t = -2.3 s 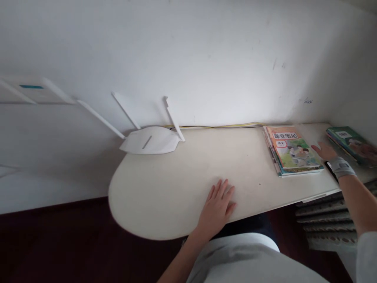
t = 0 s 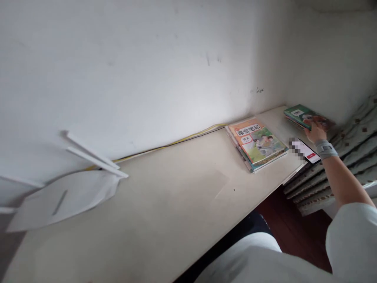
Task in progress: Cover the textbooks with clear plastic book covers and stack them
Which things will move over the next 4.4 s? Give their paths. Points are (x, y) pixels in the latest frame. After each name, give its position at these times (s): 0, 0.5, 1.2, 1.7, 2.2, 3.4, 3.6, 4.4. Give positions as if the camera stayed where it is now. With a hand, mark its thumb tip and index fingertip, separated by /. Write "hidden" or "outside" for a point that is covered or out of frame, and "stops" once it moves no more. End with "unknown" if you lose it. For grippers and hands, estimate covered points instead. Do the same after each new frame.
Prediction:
green biology textbook: (307, 116) (303, 111) (75, 280) outside outside outside outside outside
clear plastic book cover: (165, 220) (152, 217) (202, 194) (198, 202) (198, 205) stops
right hand: (306, 128)/(311, 123) (316, 123)/(320, 122) (195, 217)/(192, 205) (217, 234)/(207, 214) (216, 235)/(208, 215) (160, 282)/(155, 257) outside/(143, 271) outside/(152, 282)

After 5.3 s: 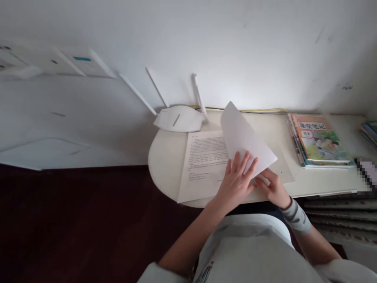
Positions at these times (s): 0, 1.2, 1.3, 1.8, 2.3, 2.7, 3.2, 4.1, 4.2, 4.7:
green biology textbook: (224, 164) (231, 163) (230, 163) (232, 165) stops
clear plastic book cover: (279, 165) (275, 154) (276, 154) (277, 153) (275, 155) (277, 148) (282, 158) (281, 151) (281, 151) (278, 151)
left hand: (254, 183)/(257, 161) (262, 179)/(266, 174) (263, 180)/(268, 175) (263, 185)/(268, 182) (262, 186)/(268, 181) (265, 189)/(270, 186) (263, 188)/(273, 185) (265, 177)/(263, 161) (267, 178)/(265, 161) (200, 156)/(198, 143)
right hand: (257, 179)/(251, 174) (278, 167)/(273, 161) (279, 167)/(274, 160) (272, 169)/(273, 160) (267, 144)/(264, 140) (266, 137)/(264, 132) (370, 163)/(372, 161) (271, 158)/(276, 146) (271, 158)/(276, 147) (244, 173)/(239, 158)

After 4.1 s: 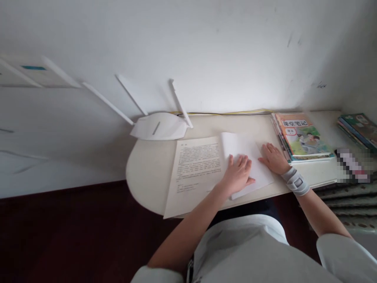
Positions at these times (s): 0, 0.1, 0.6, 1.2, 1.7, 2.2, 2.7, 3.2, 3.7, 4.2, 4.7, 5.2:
green biology textbook: (223, 168) (223, 168) (220, 169) (220, 168) (226, 167) (227, 169) (230, 167) (229, 167) (233, 167) (233, 164) (235, 163) (237, 163)
clear plastic book cover: (266, 151) (266, 150) (255, 152) (255, 152) (255, 152) (255, 152) (255, 152) (255, 152) (255, 152) (255, 152) (173, 157) (173, 157)
left hand: (254, 178)/(251, 162) (256, 179)/(253, 162) (184, 164)/(181, 150) (169, 180)/(165, 165) (168, 184)/(179, 173) (176, 181)/(180, 173) (175, 182)/(181, 173) (174, 183)/(181, 174) (175, 182)/(181, 174) (176, 181)/(181, 171) (184, 179)/(187, 168) (181, 179)/(183, 168)
right hand: (259, 158)/(263, 145) (259, 158)/(263, 146) (232, 176)/(226, 162) (226, 177)/(217, 164) (232, 174)/(225, 160) (224, 153)/(221, 143) (230, 151)/(226, 142) (232, 166)/(226, 158) (237, 167)/(232, 158) (235, 158)/(231, 149) (235, 151)/(231, 143) (253, 159)/(252, 145)

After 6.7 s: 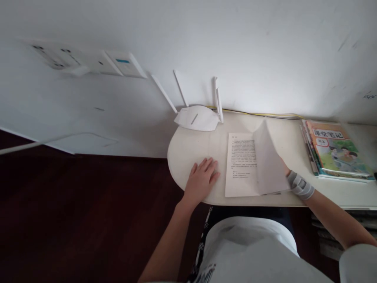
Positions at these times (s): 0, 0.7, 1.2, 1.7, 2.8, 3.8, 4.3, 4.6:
green biology textbook: (256, 163) (247, 163) (250, 164) (253, 162) (254, 163) (269, 162) (253, 162) (260, 162)
left hand: (217, 173)/(217, 163) (215, 151)/(221, 154) (238, 156)/(238, 152) (237, 154)/(240, 149) (224, 168)/(226, 156) (239, 171)/(240, 161) (217, 153)/(225, 153) (244, 157)/(249, 153)
right hand: (262, 158)/(261, 146) (261, 152)/(262, 142) (233, 178)/(228, 164) (267, 152)/(264, 151) (229, 172)/(228, 161) (298, 156)/(293, 149) (244, 179)/(236, 162) (242, 153)/(245, 133)

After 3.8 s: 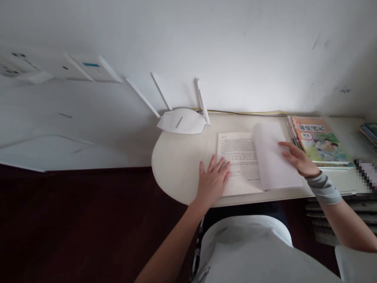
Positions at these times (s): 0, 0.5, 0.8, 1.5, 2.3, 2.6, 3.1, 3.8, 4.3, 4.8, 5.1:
green biology textbook: (257, 160) (240, 162) (247, 161) (274, 162) (267, 161) (267, 161) (267, 161) (261, 161) (256, 164) (257, 163) (259, 161)
clear plastic book cover: (203, 156) (203, 156) (203, 156) (220, 165) (219, 158) (210, 158) stops
left hand: (227, 172)/(229, 162) (204, 156)/(212, 156) (230, 157)/(236, 153) (204, 184)/(203, 167) (239, 171)/(238, 160) (254, 185)/(251, 167) (254, 186)/(251, 167) (246, 163)/(243, 154) (228, 170)/(219, 156) (227, 161)/(230, 156) (236, 156)/(237, 151)
right hand: (283, 152)/(278, 146) (231, 180)/(224, 163) (229, 154)/(231, 134) (291, 158)/(285, 151) (246, 180)/(242, 167) (277, 163)/(285, 154) (282, 162)/(286, 157) (252, 176)/(247, 155) (233, 161)/(231, 149) (239, 155)/(238, 140) (245, 155)/(243, 139)

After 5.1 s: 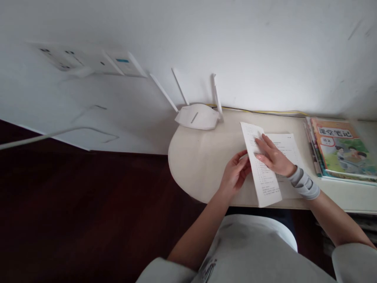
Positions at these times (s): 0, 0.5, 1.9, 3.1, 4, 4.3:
left hand: (248, 157)/(248, 152) (257, 157)/(258, 156) (222, 160)/(225, 155) (230, 168)/(226, 158) (221, 171)/(222, 173) (225, 171)/(227, 172)
right hand: (257, 156)/(256, 140) (263, 157)/(262, 140) (244, 167)/(241, 157) (249, 202)/(241, 191) (242, 190)/(238, 182) (235, 203)/(229, 192)

